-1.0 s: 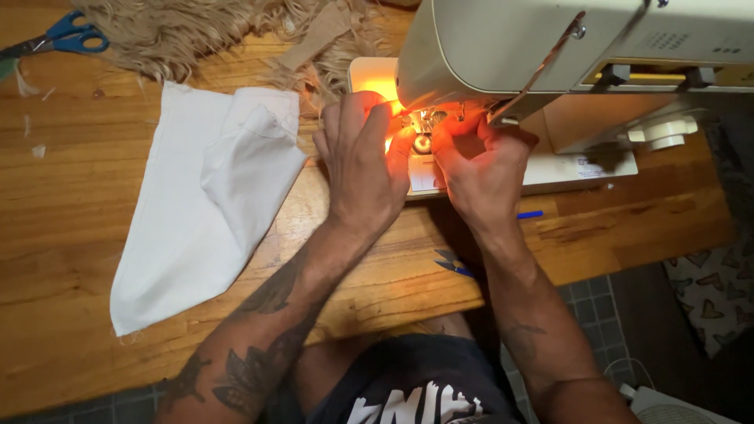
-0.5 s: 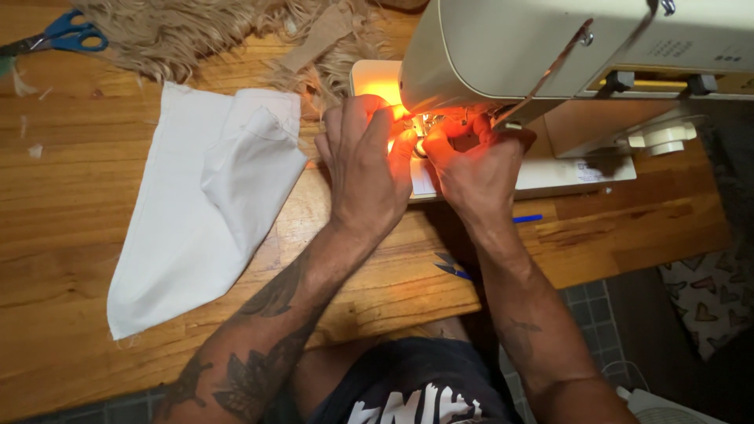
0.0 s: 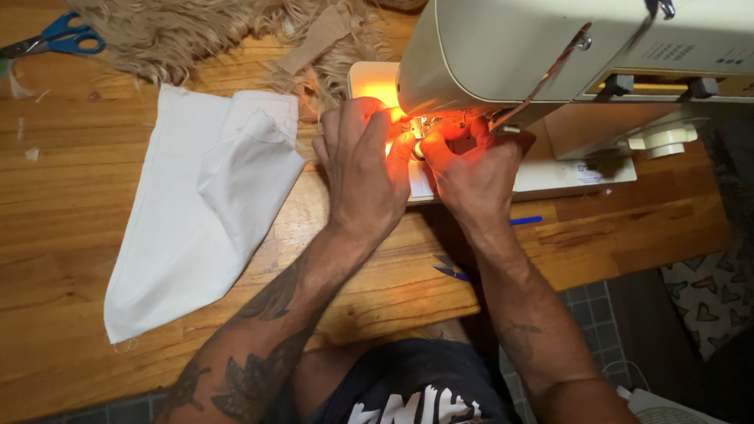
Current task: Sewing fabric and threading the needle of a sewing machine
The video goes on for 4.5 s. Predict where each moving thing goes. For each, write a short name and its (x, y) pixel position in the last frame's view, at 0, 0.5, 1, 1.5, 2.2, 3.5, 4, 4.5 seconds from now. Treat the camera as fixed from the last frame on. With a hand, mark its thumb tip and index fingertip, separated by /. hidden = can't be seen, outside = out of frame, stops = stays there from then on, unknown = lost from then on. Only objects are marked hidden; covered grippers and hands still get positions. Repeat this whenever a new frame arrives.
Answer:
metal bobbin cover plate: (423, 180) (423, 180) (423, 180) (423, 180) (423, 180) (418, 157) (426, 157) (426, 157)
thin sewing thread: (417, 126) (418, 126) (416, 127) (421, 129) (419, 127) (395, 130) (395, 130) (386, 131)
left hand: (407, 137)/(398, 134) (409, 138)/(397, 134) (408, 138)/(398, 134) (415, 130)/(398, 132) (418, 122)/(391, 115) (380, 135)/(377, 131) (376, 131)/(366, 134) (363, 123)/(352, 126)
right hand: (430, 134)/(440, 144) (428, 139)/(436, 151) (426, 132)/(440, 152) (420, 140)/(441, 142) (433, 145)/(440, 147) (435, 173)/(436, 162) (439, 167)/(446, 144) (446, 166)/(448, 144)

